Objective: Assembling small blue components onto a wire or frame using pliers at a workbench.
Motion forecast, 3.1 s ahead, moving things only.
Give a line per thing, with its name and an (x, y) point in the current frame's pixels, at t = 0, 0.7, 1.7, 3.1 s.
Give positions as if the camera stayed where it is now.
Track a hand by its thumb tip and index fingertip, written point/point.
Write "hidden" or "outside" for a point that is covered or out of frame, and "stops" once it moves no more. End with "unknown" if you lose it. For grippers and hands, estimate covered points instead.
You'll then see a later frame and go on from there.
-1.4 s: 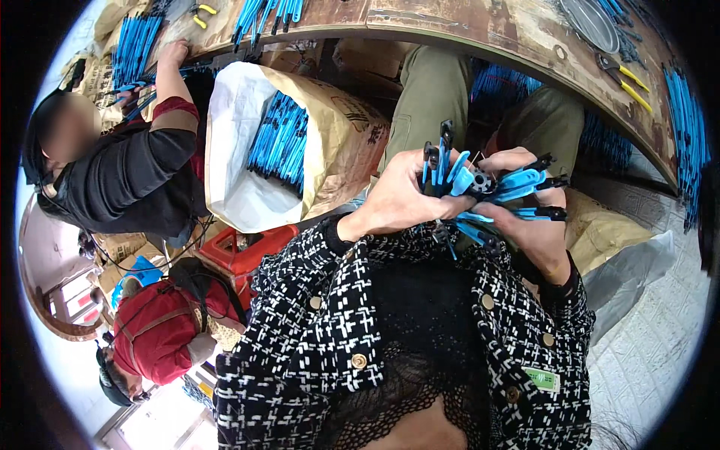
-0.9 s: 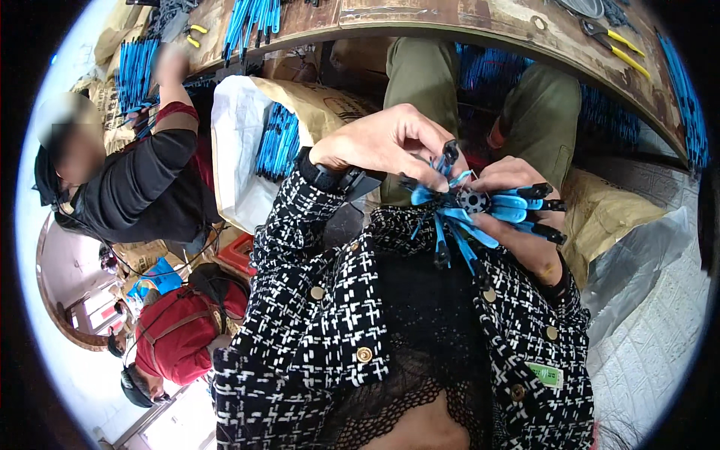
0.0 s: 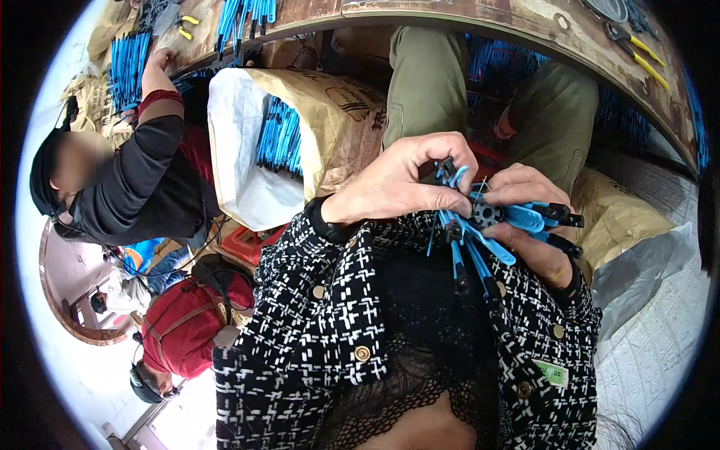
blue umbrella rib bundle with black hub: (484, 214) (476, 155) (511, 125) (445, 157)
left hand: (464, 213)/(465, 195) (465, 140)/(468, 127) (506, 140)/(490, 102) (460, 175)/(459, 152)
right hand: (481, 235)/(489, 197) (477, 162)/(477, 120) (509, 106)/(514, 101) (560, 148)/(558, 133)

